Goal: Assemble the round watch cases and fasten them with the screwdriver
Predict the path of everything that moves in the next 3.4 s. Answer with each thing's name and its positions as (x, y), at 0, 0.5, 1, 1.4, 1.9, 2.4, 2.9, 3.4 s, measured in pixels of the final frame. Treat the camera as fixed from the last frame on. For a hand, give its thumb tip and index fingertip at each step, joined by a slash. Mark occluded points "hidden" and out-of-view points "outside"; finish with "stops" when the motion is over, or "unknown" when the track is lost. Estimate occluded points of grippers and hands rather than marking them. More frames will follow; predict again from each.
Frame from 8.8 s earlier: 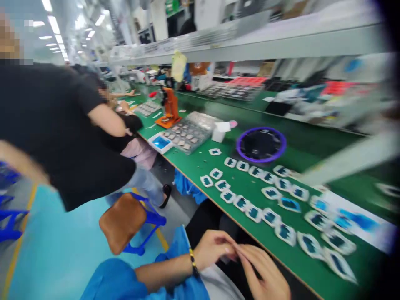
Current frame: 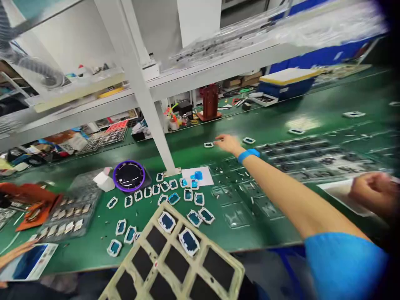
beige compartment tray: hidden hidden (158, 284) outside outside (150, 296) (142, 293) outside
watch case with blue film: hidden hidden (143, 206) (157, 217) (147, 219) (139, 220) (132, 221) (122, 238)
watch case with blue film: hidden hidden (164, 209) (179, 224) (168, 223) (160, 221) (152, 220) (144, 236)
watch case with blue film: (209, 145) (205, 155) (199, 171) (200, 242) (189, 231) (181, 225) (175, 220) (169, 235)
watch case with blue film: (249, 140) (249, 140) (249, 140) (249, 140) (239, 143) (231, 146) (165, 261) (166, 265)

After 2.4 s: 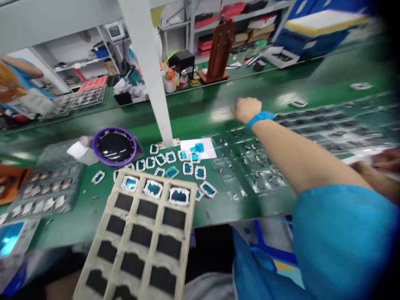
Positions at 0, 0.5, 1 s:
beige compartment tray: (148, 258) (140, 255) (133, 273)
watch case with blue film: (130, 195) (122, 195) (113, 212)
watch case with blue film: (154, 194) (145, 193) (137, 207)
watch case with blue film: (177, 196) (170, 190) (163, 203)
watch case with blue film: (235, 110) (165, 233) (162, 227)
right hand: (231, 109)/(236, 106) (161, 249)/(158, 229) (207, 193)/(207, 193)

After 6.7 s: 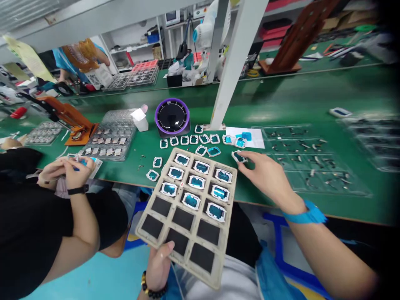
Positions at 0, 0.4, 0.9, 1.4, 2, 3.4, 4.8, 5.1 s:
beige compartment tray: (189, 212) (185, 212) (163, 205) (169, 201) (146, 208) (136, 211) (132, 204) (159, 205)
watch case with blue film: (182, 159) (183, 159) (154, 169) (152, 156) (134, 161) (114, 172) (115, 162) (144, 161)
watch case with blue film: (201, 167) (202, 167) (171, 175) (172, 159) (153, 162) (134, 168) (135, 161) (163, 165)
watch case with blue film: (223, 176) (225, 176) (210, 170) (192, 162) (175, 163) (154, 165) (156, 160) (183, 169)
watch case with blue film: (219, 193) (221, 192) (208, 186) (192, 178) (173, 180) (156, 178) (156, 175) (182, 183)
watch case with blue film: (197, 182) (197, 181) (170, 190) (170, 173) (151, 178) (134, 182) (134, 176) (160, 178)
watch case with blue film: (176, 173) (176, 172) (150, 184) (149, 170) (129, 176) (112, 187) (112, 177) (140, 175)
watch case with blue film: (169, 189) (168, 189) (146, 200) (145, 186) (125, 195) (111, 204) (107, 196) (135, 191)
watch case with blue film: (191, 200) (189, 200) (165, 208) (168, 191) (148, 197) (135, 199) (131, 195) (157, 195)
watch case with blue film: (216, 212) (211, 215) (202, 206) (192, 196) (172, 198) (157, 195) (155, 194) (180, 200)
watch case with blue film: (239, 157) (181, 222) (160, 229) (166, 211) (144, 219) (134, 220) (127, 217) (153, 215)
watch case with blue film: (214, 152) (214, 152) (216, 152) (219, 153) (169, 218) (159, 212) (154, 215) (179, 219)
watch case with blue film: hidden hidden hidden hidden (203, 176) (160, 239) (152, 244) (175, 248)
watch case with blue film: hidden hidden hidden hidden (192, 176) (185, 176) (121, 242) (147, 237)
watch case with blue film: hidden hidden hidden hidden hidden (174, 178) (182, 173) (178, 155)
left hand: (164, 232)/(163, 219) (166, 240)/(163, 220) (157, 260)/(153, 212) (161, 237)/(155, 217) (130, 245)/(122, 225) (120, 242)/(113, 227) (109, 242)/(107, 225) (130, 238)/(132, 219)
right hand: (239, 162)/(237, 153) (201, 208)/(192, 197) unknown

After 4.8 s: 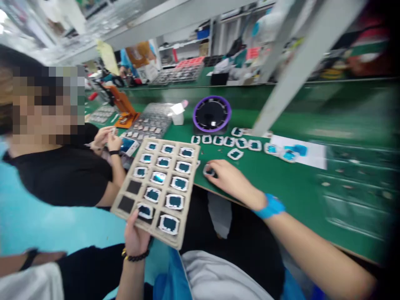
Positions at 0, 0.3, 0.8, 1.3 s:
beige compartment tray: (158, 185) (182, 193) (194, 222) (183, 242)
watch case with blue film: (152, 147) (176, 151) (198, 169) (198, 192)
watch case with blue film: (168, 149) (193, 159) (216, 186) (212, 212)
watch case with blue film: (187, 152) (212, 167) (239, 203) (232, 240)
watch case with blue film: (183, 167) (208, 180) (228, 219) (216, 253)
watch case with blue film: (164, 163) (188, 170) (205, 197) (198, 223)
watch case with blue film: (147, 158) (170, 162) (188, 180) (185, 200)
watch case with blue film: (141, 172) (163, 175) (176, 193) (171, 210)
watch case with blue film: (159, 178) (181, 184) (194, 211) (183, 235)
watch case with blue film: (179, 183) (203, 195) (216, 236) (200, 267)
watch case with blue film: (152, 194) (174, 200) (180, 227) (167, 247)
watch case with blue film: (174, 201) (196, 213) (203, 255) (182, 282)
watch case with blue film: (169, 223) (189, 234) (188, 278) (163, 299)
watch case with blue film: (145, 212) (166, 216) (166, 243) (151, 259)
watch case with blue film: (209, 171) (214, 149) (162, 206) (156, 221)
left hand: (137, 208)/(137, 195) (153, 211)/(156, 198) (159, 235)/(163, 216) (148, 242)/(155, 230)
right hand: (208, 175)/(208, 173) (212, 161)/(213, 156) (192, 173)/(185, 172) (195, 167)/(197, 165)

